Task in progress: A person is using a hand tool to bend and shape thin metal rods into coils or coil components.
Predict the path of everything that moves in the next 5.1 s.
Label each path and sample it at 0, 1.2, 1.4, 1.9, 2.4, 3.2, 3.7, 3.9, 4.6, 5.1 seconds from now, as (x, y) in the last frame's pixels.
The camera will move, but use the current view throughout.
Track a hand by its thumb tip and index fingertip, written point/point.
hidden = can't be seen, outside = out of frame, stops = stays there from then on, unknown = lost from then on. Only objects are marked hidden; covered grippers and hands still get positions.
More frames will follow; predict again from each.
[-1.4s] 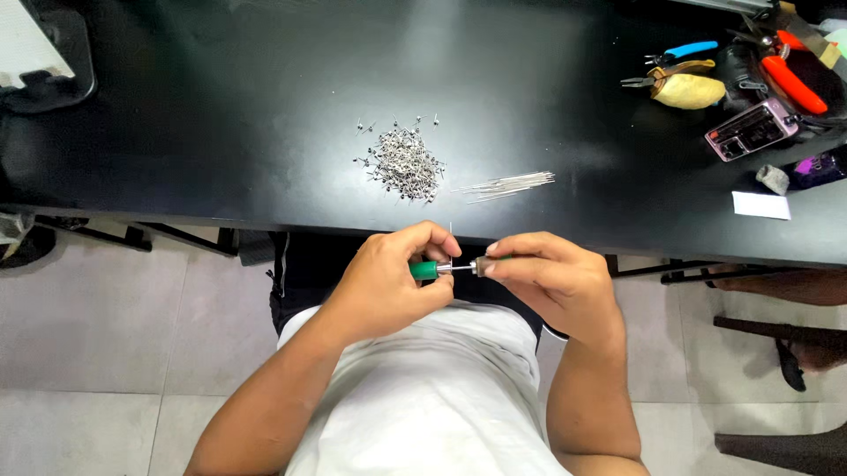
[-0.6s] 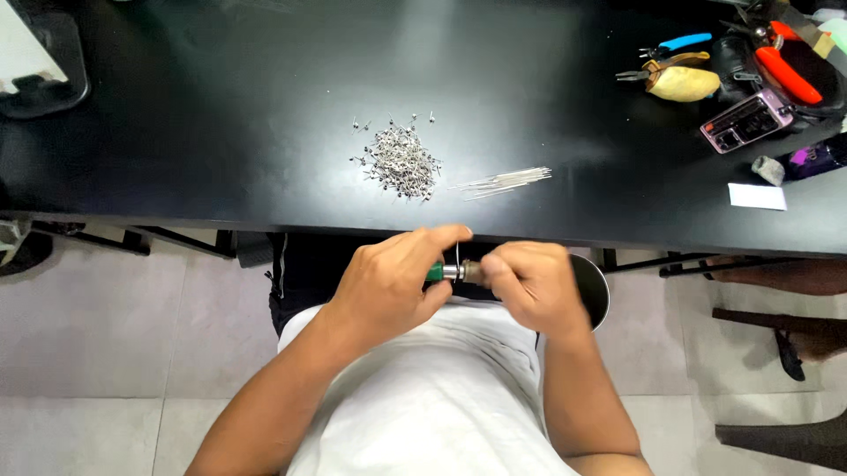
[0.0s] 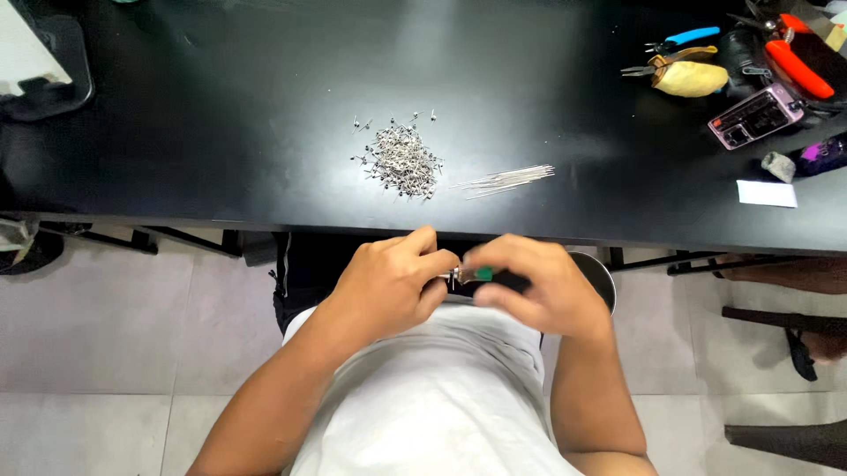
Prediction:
green-handled mandrel tool with thin steel shaft: (439, 275) (394, 233) (430, 261) (435, 280) (432, 261) (444, 277) (441, 271) (443, 270) (432, 254) (371, 201)
green-handled winding tool with metal socket: (478, 274) hidden hidden hidden (498, 255) (479, 275) (475, 271) (477, 271) (532, 229) hidden
thin metal rod: hidden hidden hidden (476, 274) (447, 230) (457, 276) (450, 281) (457, 270) (449, 250) hidden
left hand: (434, 275)/(449, 273) (428, 229)/(428, 202) (456, 265)/(462, 243) (462, 287)/(483, 270) (450, 272)/(453, 248) (439, 280)/(452, 267) (434, 275)/(446, 269) (437, 274)/(468, 251) (445, 277)/(458, 200) (409, 188)/(393, 162)
right hand: (471, 288)/(468, 272) (518, 168)/(517, 172) (520, 164)/(519, 169) (478, 266)/(486, 256) (497, 264)/(494, 238) (481, 248)/(477, 272) (471, 287)/(468, 270) (483, 244)/(485, 285) (522, 242)/(517, 211) (526, 167)/(526, 165)

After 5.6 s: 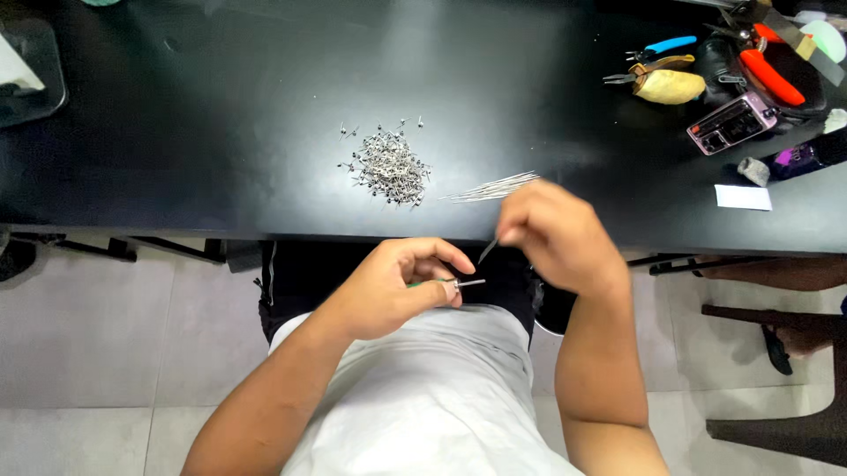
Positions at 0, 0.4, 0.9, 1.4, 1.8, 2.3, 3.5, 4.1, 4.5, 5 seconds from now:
green-handled mandrel tool with thin steel shaft: (431, 283) (436, 288) (426, 273) (435, 278) (432, 281) (438, 278) (355, 197) (450, 279) (432, 288) (429, 274)
green-handled winding tool with metal socket: hidden hidden (489, 268) (477, 280) (470, 280) (472, 275) hidden hidden hidden (490, 270)
thin metal rod: (488, 250) (467, 283) (447, 257) (456, 269) (451, 266) (452, 278) hidden hidden hidden hidden
thin metal rod: hidden hidden hidden hidden hidden hidden hidden (487, 238) (470, 287) (450, 259)
left hand: (453, 289)/(469, 270) (456, 296)/(474, 279) (444, 284)/(447, 259) (451, 294)/(450, 259) (433, 278)/(455, 247) (433, 279)/(454, 268) (388, 188)/(374, 164) (453, 284)/(469, 267) (461, 296)/(477, 281) (447, 288)/(452, 260)
right hand: (497, 234)/(503, 237) (471, 265)/(476, 267) (487, 276)/(486, 261) (488, 256)/(486, 300) (479, 265)/(485, 297) (477, 252)/(477, 294) (520, 200)/(520, 184) (487, 234)/(495, 244) (466, 281)/(482, 274) (489, 277)/(487, 271)

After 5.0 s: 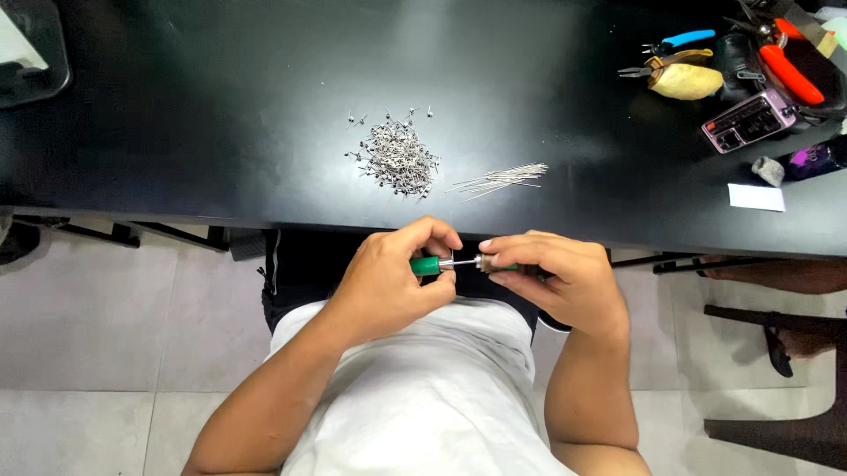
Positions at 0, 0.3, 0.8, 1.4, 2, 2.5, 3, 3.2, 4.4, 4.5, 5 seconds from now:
green-handled mandrel tool with thin steel shaft: (431, 266) (434, 277) (436, 278) (440, 270) (428, 265) (356, 183) (436, 270) (432, 281) (438, 273) stops
green-handled winding tool with metal socket: (494, 263) (478, 278) (472, 278) (472, 269) (473, 264) hidden hidden hidden (476, 274) stops
thin metal rod: (453, 251) (462, 253) (447, 284) (452, 270) (448, 260) hidden hidden hidden hidden hidden hidden
thin metal rod: hidden hidden hidden hidden hidden hidden hidden (471, 273) (457, 250) (456, 264) (454, 273)
left hand: (450, 280)/(455, 252) (446, 289)/(457, 266) (433, 275)/(437, 278) (430, 269)/(454, 260) (431, 271)/(455, 216) (389, 184)/(370, 146) (440, 276)/(457, 253) (451, 292)/(473, 263) (444, 279)/(443, 263) (448, 289)/(457, 250) (432, 269)/(454, 262)
right hand: (492, 270)/(491, 264) (484, 288)/(481, 297) (473, 290)/(469, 277) (479, 246)/(476, 292) (479, 266)/(466, 253) (534, 190)/(532, 171) (514, 193)/(519, 199) (479, 257)/(484, 259) (484, 248)/(486, 288) (488, 243)/(493, 301) (485, 247)/(480, 285)

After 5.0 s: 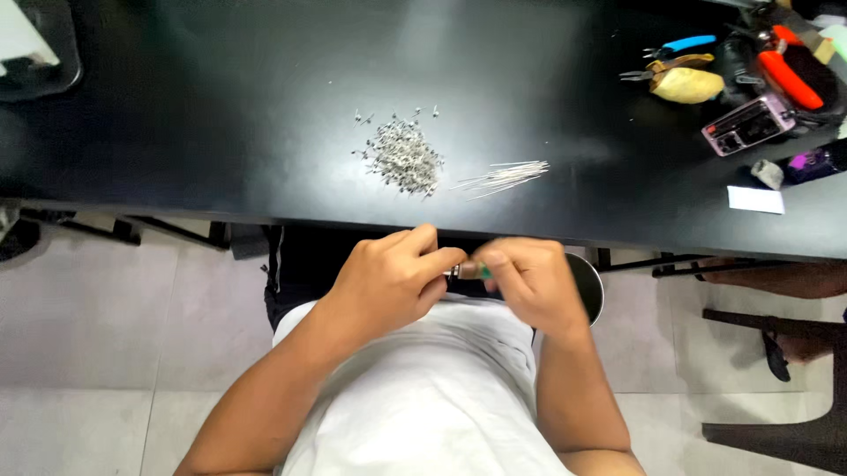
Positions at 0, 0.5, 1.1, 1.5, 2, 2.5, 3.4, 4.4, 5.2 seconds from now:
green-handled mandrel tool with thin steel shaft: (445, 272) (434, 278) (423, 243) (373, 211) (438, 275) (436, 275) (449, 271) (447, 272) (400, 207)
green-handled winding tool with metal socket: (476, 271) (472, 278) (542, 222) (533, 227) (522, 234) (510, 242) (486, 275) (478, 269) (584, 181)
thin metal rod: (455, 271) (448, 282) (442, 240) hidden hidden hidden hidden hidden hidden
thin metal rod: hidden hidden hidden hidden (482, 259) (469, 251) (470, 250) (456, 273) hidden
left hand: (434, 267)/(455, 260) (434, 279)/(445, 274) (435, 265)/(451, 191) (407, 204)/(392, 164) (460, 284)/(476, 260) (453, 286)/(469, 261) (453, 281)/(459, 260) (432, 264)/(446, 269) (421, 213)/(416, 153)
right hand: (487, 245)/(481, 283) (469, 286)/(467, 273) (524, 240)/(528, 189) (519, 178)/(520, 174) (487, 245)/(492, 247) (493, 250)/(479, 218) (497, 251)/(503, 293) (494, 247)/(479, 256) (558, 184)/(556, 149)

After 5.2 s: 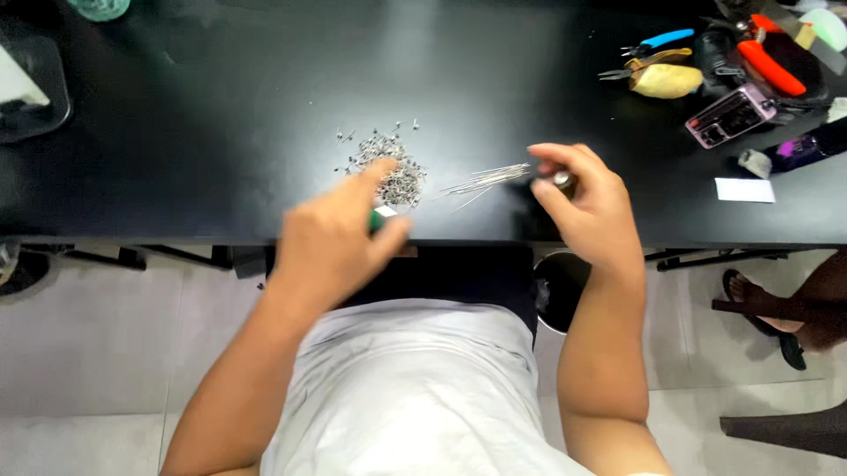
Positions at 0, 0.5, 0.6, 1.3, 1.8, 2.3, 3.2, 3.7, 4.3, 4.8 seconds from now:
green-handled mandrel tool with thin steel shaft: (379, 218) (394, 261) (410, 269) (427, 287) (417, 280) (418, 284) (424, 273) (425, 272) (355, 193) (393, 265)
green-handled winding tool with metal socket: (562, 181) hidden hidden hidden (487, 263) (459, 281) (457, 270) (462, 272) hidden hidden
thin metal rod: hidden hidden hidden (465, 278) (438, 252) (444, 265) (437, 281) (445, 270) hidden hidden
left hand: (401, 222)/(391, 164) (428, 258)/(431, 235) (436, 272)/(443, 249) (444, 291)/(463, 270) (438, 289)/(446, 260) (433, 292)/(439, 269) (423, 273)/(437, 262) (426, 269)/(451, 237) (391, 190)/(368, 154) (424, 261)/(427, 236)
right hand: (538, 186)/(533, 151) (503, 165)/(504, 168) (501, 177)/(505, 161) (472, 263)/(476, 268) (482, 271)/(469, 242) (468, 290)/(463, 292) (464, 273)/(459, 269) (467, 250)/(483, 290) (526, 175)/(518, 151) (511, 172)/(513, 179)

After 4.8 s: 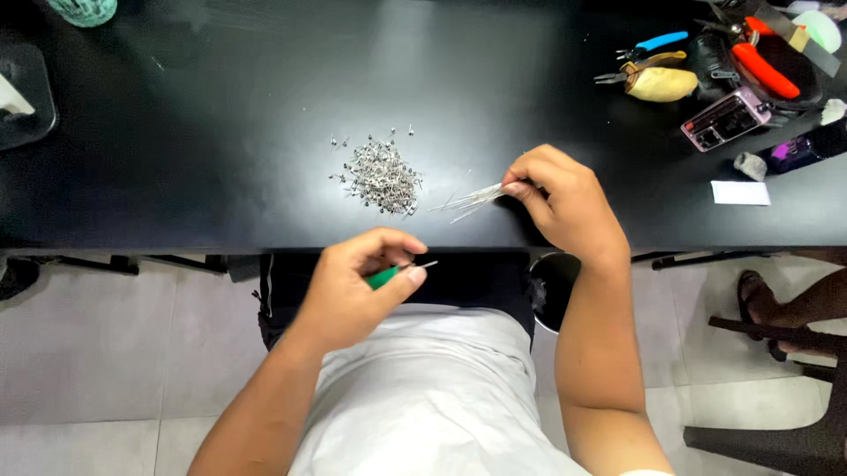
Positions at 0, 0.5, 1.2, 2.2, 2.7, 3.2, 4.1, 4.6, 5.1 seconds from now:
green-handled mandrel tool with thin steel shaft: (388, 276) (421, 300) (415, 286) (431, 293) (428, 290) (416, 280) (340, 187) (342, 186) (342, 193)
green-handled winding tool with metal socket: hidden hidden (476, 280) (461, 291) (456, 288) (476, 272) hidden hidden hidden
thin metal rod: hidden (459, 291) (431, 258) (444, 292) (434, 295) (436, 273) hidden hidden hidden
left hand: (419, 273)/(422, 247) (447, 306)/(466, 286) (435, 296)/(436, 272) (422, 288)/(452, 267) (416, 290)/(428, 289) (426, 300)/(437, 229) (379, 192)/(368, 154) (377, 191)/(370, 155) (373, 191)/(370, 163)
right hand: (506, 180)/(507, 188) (458, 286)/(462, 277) (475, 288)/(471, 278) (468, 265)/(470, 308) (463, 293)/(457, 279) (484, 275)/(470, 259) (501, 175)/(494, 171) (501, 176)/(504, 178) (505, 171)/(509, 180)

